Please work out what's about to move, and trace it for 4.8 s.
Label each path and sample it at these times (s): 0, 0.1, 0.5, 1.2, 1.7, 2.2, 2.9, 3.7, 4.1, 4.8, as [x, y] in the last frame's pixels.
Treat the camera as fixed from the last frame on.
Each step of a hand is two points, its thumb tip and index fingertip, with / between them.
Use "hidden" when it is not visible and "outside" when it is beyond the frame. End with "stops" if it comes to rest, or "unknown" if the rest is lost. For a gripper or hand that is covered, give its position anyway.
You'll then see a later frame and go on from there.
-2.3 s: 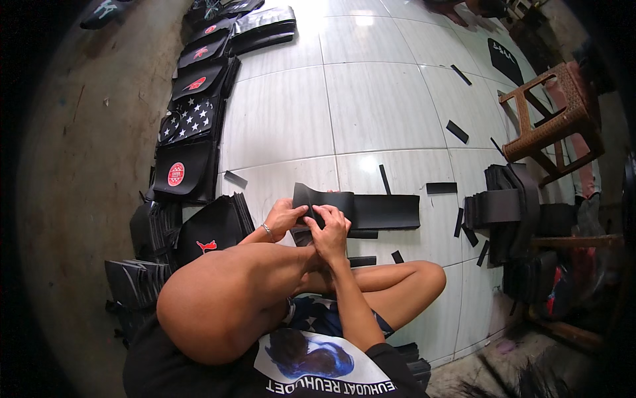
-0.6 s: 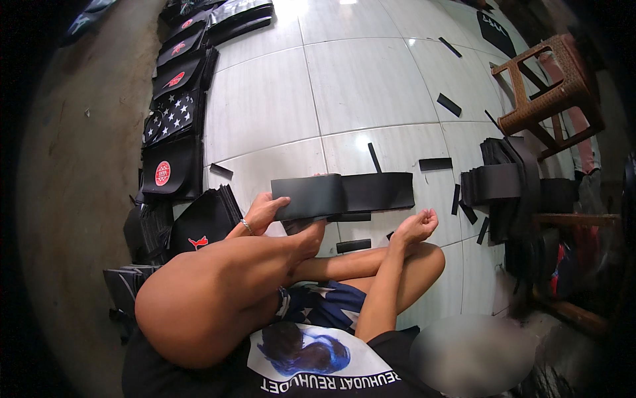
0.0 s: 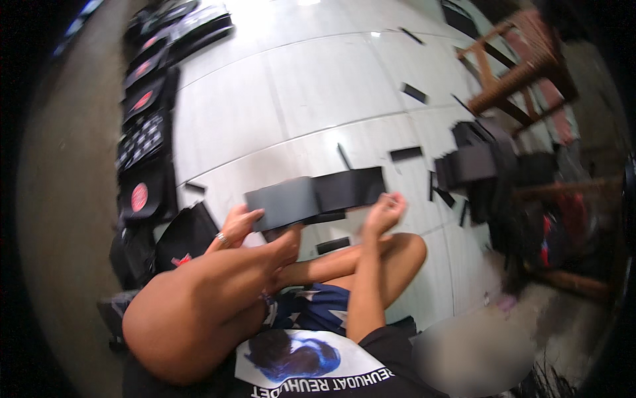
left hand: [264, 209]/[267, 208] [264, 213]/[265, 209] [254, 203]/[257, 205] [259, 212]/[252, 206] [254, 204]/[255, 196] [271, 203]/[269, 199] [274, 204]/[270, 201] [253, 208]/[251, 208] [256, 202]/[256, 201] [256, 201]/[255, 202]
right hand: [389, 194]/[390, 194] [322, 193]/[331, 188] [390, 191]/[390, 190] [366, 191]/[365, 189] [285, 214]/[294, 200] [271, 216]/[279, 207] [309, 202]/[310, 198] [385, 190]/[385, 186] [301, 213]/[309, 198] [350, 191]/[351, 189]

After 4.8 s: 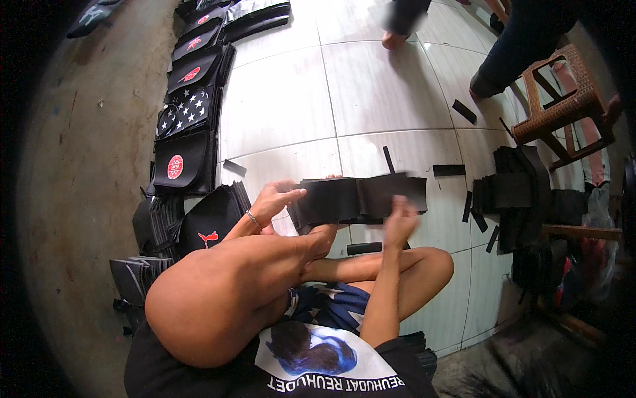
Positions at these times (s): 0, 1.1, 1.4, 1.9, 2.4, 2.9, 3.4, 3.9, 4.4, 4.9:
left hand: [301, 190]/[300, 191] [301, 194]/[302, 198] [299, 188]/[300, 181] [313, 198]/[315, 195] [319, 199]/[322, 197] [315, 200]/[317, 198] [327, 205]/[327, 199] stops
right hand: [394, 198]/[395, 197] [345, 210]/[356, 198] [339, 205]/[351, 192] [318, 207]/[324, 196] [406, 205]/[411, 202] [366, 201]/[364, 200] [335, 208]/[339, 202] [326, 216]/[341, 200] [341, 206]/[341, 202] [332, 212]/[340, 201]

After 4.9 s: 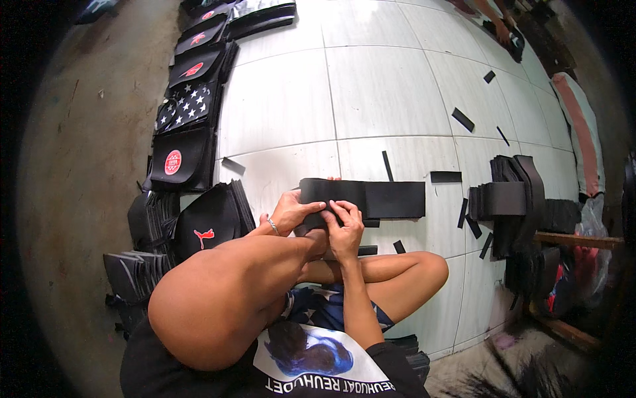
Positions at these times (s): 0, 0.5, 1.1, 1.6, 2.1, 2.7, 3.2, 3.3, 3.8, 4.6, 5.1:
right hand: [326, 212]/[334, 201] [336, 210]/[354, 198] [326, 212]/[333, 204] [349, 208]/[349, 204] [335, 210]/[336, 205] [345, 214]/[345, 207] [331, 216]/[334, 204] [347, 215]/[346, 206] [326, 215]/[340, 201] [329, 212]/[333, 205] [338, 212]/[352, 199]

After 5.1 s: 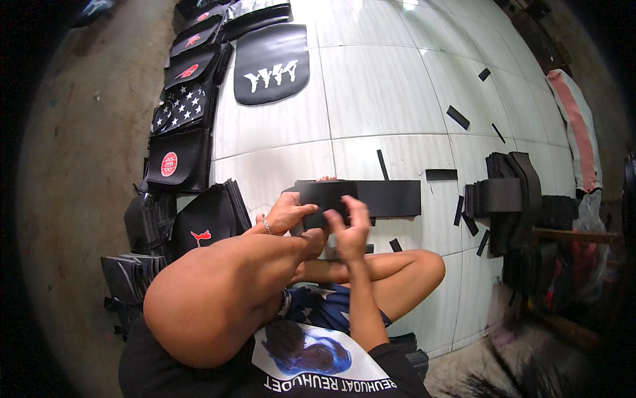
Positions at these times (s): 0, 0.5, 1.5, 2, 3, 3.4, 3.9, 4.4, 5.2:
left hand: [319, 208]/[319, 205] [310, 200]/[313, 201] [290, 198]/[290, 203] [286, 192]/[288, 191] [303, 204]/[305, 201] [306, 202]/[303, 198] [307, 203]/[304, 200] [305, 201]/[304, 198] [316, 205]/[315, 201]
right hand: [331, 212]/[346, 198] [351, 209]/[364, 196] [329, 214]/[336, 203] [320, 209]/[331, 197] [375, 197]/[387, 193] [311, 211]/[316, 202] [340, 202]/[356, 192] [390, 204]/[398, 199] [318, 215]/[328, 199]

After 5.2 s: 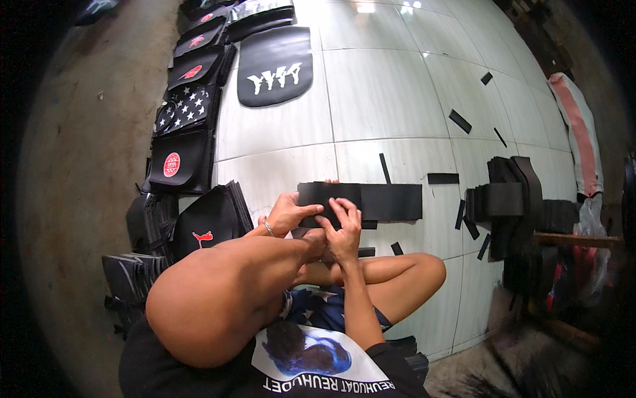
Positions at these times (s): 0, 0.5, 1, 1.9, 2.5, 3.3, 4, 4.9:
left hand: [319, 208]/[319, 203] [318, 209]/[317, 203] [319, 208]/[318, 203] [315, 207]/[314, 204] [316, 204]/[317, 203] [319, 205]/[319, 200] [328, 197]/[339, 198] [288, 212]/[289, 206]
right hand: [322, 217]/[332, 202] [330, 211]/[330, 204] [317, 218]/[328, 206] [381, 210]/[388, 199] [400, 211]/[410, 205] [319, 217]/[328, 203] [361, 219]/[364, 200] [396, 221]/[391, 220]

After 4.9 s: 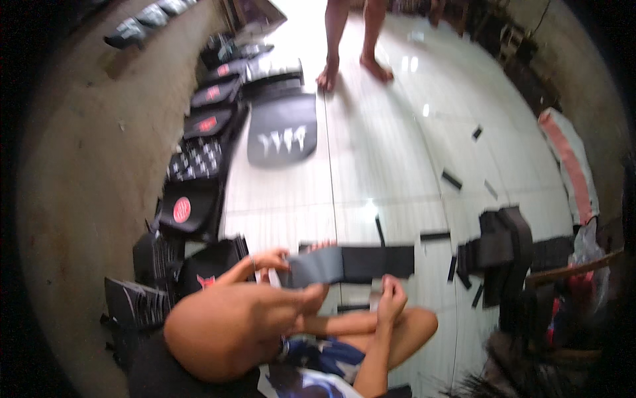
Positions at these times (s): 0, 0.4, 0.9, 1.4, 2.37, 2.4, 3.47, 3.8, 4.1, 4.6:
stack of black rectangular sheets: [348, 264] [339, 260] [354, 260] [352, 259] [372, 259] [374, 257] [359, 263] [357, 257] [374, 250] [403, 194]
left hand: [288, 269]/[290, 263] [284, 254]/[282, 240] [300, 249]/[303, 251] [308, 254]/[311, 248] [353, 258]/[364, 249] [361, 262]/[374, 253] [313, 251]/[308, 248] [313, 240]/[307, 232] [347, 217]/[358, 208] [349, 206]/[343, 162]
right hand: [389, 279]/[384, 278] [358, 271]/[356, 269] [304, 263]/[315, 252] [314, 260]/[313, 258] [361, 266]/[365, 257] [372, 262]/[370, 260] [400, 257]/[415, 262] [402, 260]/[425, 251] [365, 238]/[381, 195] [423, 182]/[433, 173]

